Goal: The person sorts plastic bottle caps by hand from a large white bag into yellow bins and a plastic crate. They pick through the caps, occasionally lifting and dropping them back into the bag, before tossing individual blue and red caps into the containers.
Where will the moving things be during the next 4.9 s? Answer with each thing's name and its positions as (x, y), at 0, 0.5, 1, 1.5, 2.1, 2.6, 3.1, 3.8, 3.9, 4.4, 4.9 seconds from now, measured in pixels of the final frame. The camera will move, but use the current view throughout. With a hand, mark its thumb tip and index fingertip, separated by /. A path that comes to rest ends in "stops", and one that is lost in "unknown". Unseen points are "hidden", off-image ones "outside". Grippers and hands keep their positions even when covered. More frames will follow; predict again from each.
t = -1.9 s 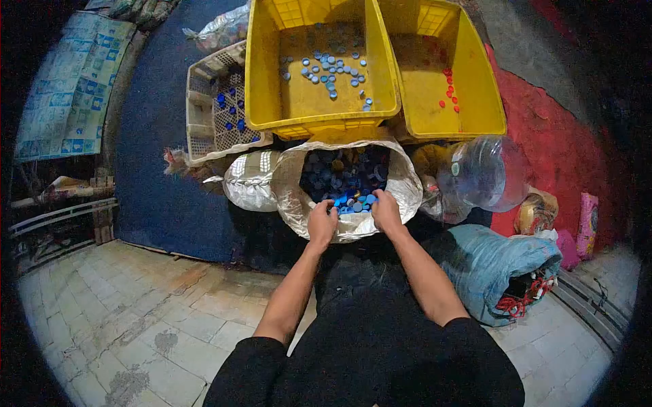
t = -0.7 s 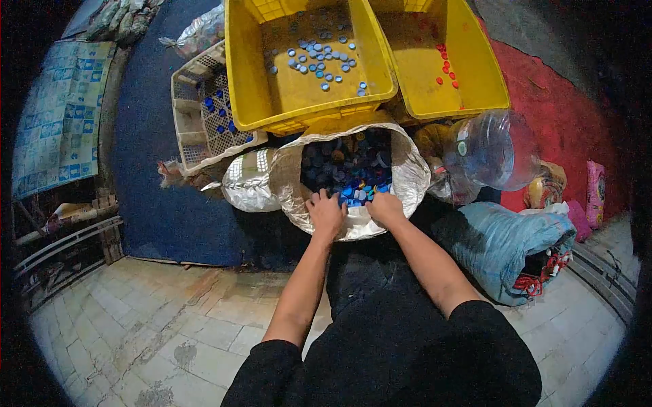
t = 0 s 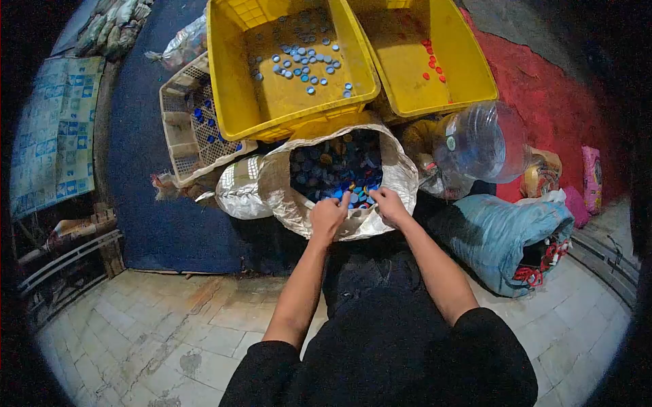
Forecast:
handful of light blue caps: (373, 193) (382, 199) (394, 204) hidden hidden hidden hidden hidden hidden hidden hidden
handful of dark blue caps: hidden hidden hidden hidden hidden hidden hidden (307, 199) (303, 206) (302, 219) (312, 208)
left hand: (345, 201)/(340, 204) (344, 209)/(343, 207) (342, 198)/(353, 199) (238, 121)/(254, 105) (326, 223)/(323, 215) (339, 208)/(338, 203) (377, 176)/(369, 171) (310, 196)/(310, 190) (303, 204)/(302, 197) (303, 215)/(303, 211) (302, 200)/(308, 193)
right hand: (370, 193)/(373, 200) (379, 186)/(376, 190) (392, 190)/(385, 196) (369, 96)/(366, 89) (358, 201)/(357, 190) (355, 204)/(354, 194) (381, 209)/(380, 200) (378, 183)/(374, 185) (372, 181)/(371, 182) (367, 187)/(372, 179) (375, 178)/(367, 183)

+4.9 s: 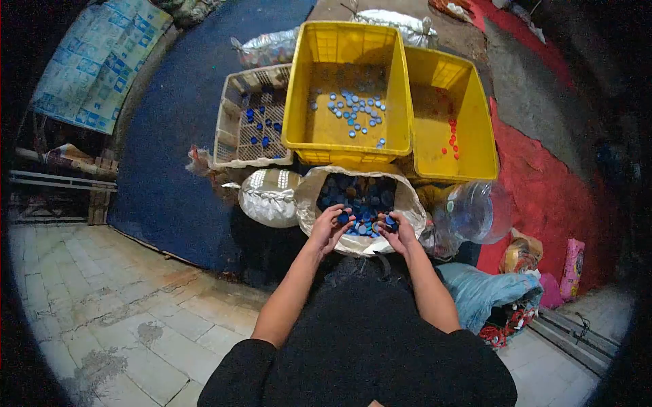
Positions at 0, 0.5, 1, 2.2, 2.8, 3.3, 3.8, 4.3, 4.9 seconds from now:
handful of dark blue caps: (342, 219) (287, 198) (243, 170) hidden hidden hidden hidden hidden hidden
handful of dark blue caps: (389, 223) (325, 207) (256, 162) hidden hidden hidden hidden hidden hidden
handful of light blue caps: hidden hidden hidden hidden (376, 203) (380, 205) (383, 207) (383, 230) (381, 233)
left hand: (338, 210)/(342, 207) (281, 186)/(292, 186) (226, 167)/(238, 165) (313, 210)/(314, 207) (341, 207)/(343, 207) (343, 215)/(338, 211) (336, 211)/(331, 205) (347, 212)/(347, 210) (335, 226)/(337, 221)
right hand: (392, 212)/(385, 215) (318, 198)/(323, 195) (263, 148)/(265, 155) (358, 206)/(360, 203) (374, 205)/(382, 200) (384, 210)/(383, 210) (387, 207)/(385, 209) (386, 230)/(386, 224) (387, 223)/(382, 228)

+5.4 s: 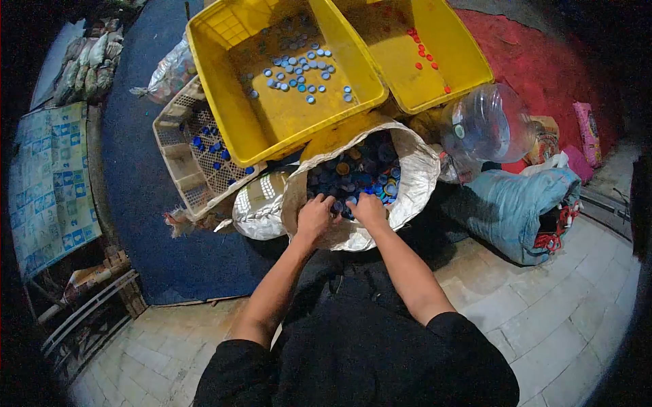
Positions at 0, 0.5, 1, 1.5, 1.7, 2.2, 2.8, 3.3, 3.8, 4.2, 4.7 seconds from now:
handful of light blue caps: (397, 199) (394, 195) (391, 189) (330, 123) hidden hidden hidden hidden hidden hidden hidden
handful of light blue caps: hidden (326, 221) (327, 212) (302, 154) hidden hidden hidden hidden hidden hidden hidden
handful of dark blue caps: hidden hidden hidden hidden hidden hidden hidden hidden hidden (343, 228) (354, 244)
left hand: (338, 216)/(332, 200) (328, 229)/(319, 218) (321, 209)/(338, 210) (286, 147)/(309, 140) (253, 149)/(262, 139) (336, 213)/(330, 202) (373, 247)/(371, 224) (371, 233)/(359, 220) (344, 219)/(332, 217) (350, 226)/(342, 228) (365, 244)/(351, 241)
right hand: (349, 204)/(363, 199) (351, 200)/(355, 194) (391, 175)/(380, 175) (356, 113)/(335, 119) (369, 115)/(367, 102) (395, 181)/(395, 177) (404, 201)/(399, 194) (395, 200)/(394, 197) (393, 200)/(390, 197) (389, 189)/(388, 192) (363, 204)/(366, 197)

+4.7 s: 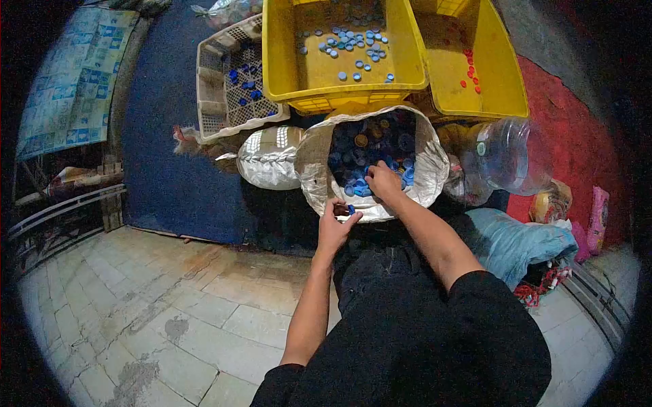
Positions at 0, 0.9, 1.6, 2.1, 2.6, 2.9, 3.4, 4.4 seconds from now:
handful of dark blue caps: (347, 210) hidden (345, 168) (284, 170) hidden hidden hidden hidden
handful of dark blue caps: hidden (420, 194) (395, 178) (337, 174) hidden hidden hidden hidden
left hand: (358, 213)/(346, 206) (348, 181)/(341, 179) (336, 162)/(340, 161) (275, 155)/(287, 156) (174, 128)/(202, 119) (231, 154)/(248, 150) (341, 170)/(340, 168) (341, 179)/(347, 172)
right hand: (369, 179)/(373, 174) (421, 182)/(419, 181) (402, 159)/(387, 163) (334, 155)/(326, 162) (266, 98)/(259, 103) (378, 153)/(372, 153) (368, 167)/(369, 162) (362, 158)/(360, 161)

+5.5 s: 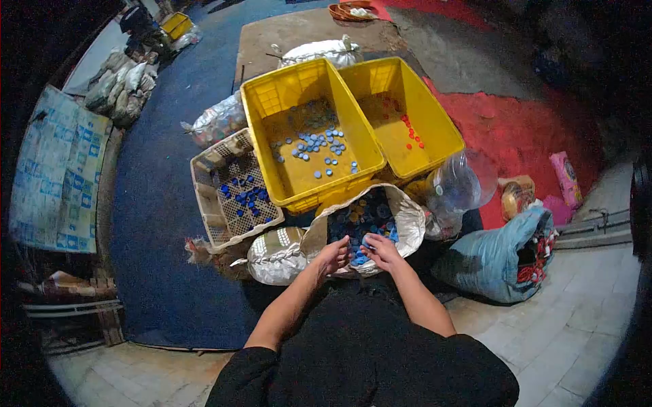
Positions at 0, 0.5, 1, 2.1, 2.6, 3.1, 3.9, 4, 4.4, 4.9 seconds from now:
handful of light blue caps: hidden hidden hidden hidden (402, 240) (401, 235) (400, 227) (406, 224) (414, 218) (420, 220)
yellow bottle cap: hidden hidden hidden hidden (398, 231) (380, 234) hidden hidden hidden hidden
left hand: (347, 234)/(348, 243) (312, 209)/(316, 206) (368, 252)/(368, 236) (366, 248)/(362, 240) (386, 228)/(386, 223) (361, 231)/(359, 235) (371, 232)/(371, 231) (375, 227)/(378, 226) (387, 224)/(387, 225) (385, 217)/(386, 220)
right hand: (367, 236)/(367, 233) (364, 219)/(369, 208) (375, 269)/(376, 261) (388, 242)/(389, 239) (403, 234)/(399, 233) (386, 238)/(386, 237) (396, 227)/(396, 228) (402, 224)/(401, 224) (412, 212)/(409, 213) (420, 215)/(414, 210)

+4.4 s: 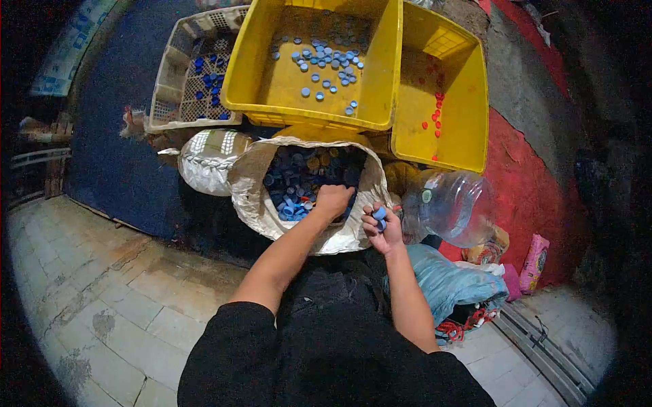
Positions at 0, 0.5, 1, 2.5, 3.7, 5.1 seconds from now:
handful of light blue caps: (380, 216) (385, 222) (338, 209) hidden hidden hidden
handful of light blue caps: (309, 203) (302, 205) (295, 207) hidden hidden hidden
left hand: (347, 197)/(346, 196) (347, 190)/(346, 194) (297, 185)/(308, 195) (282, 228)/(281, 217) (273, 195)/(277, 198) (275, 191)/(278, 198)
right hand: (381, 207)/(377, 206) (389, 218)/(386, 206) (343, 188)/(333, 191) (332, 188)/(335, 187) (341, 194)/(334, 201) (321, 217)/(332, 218)

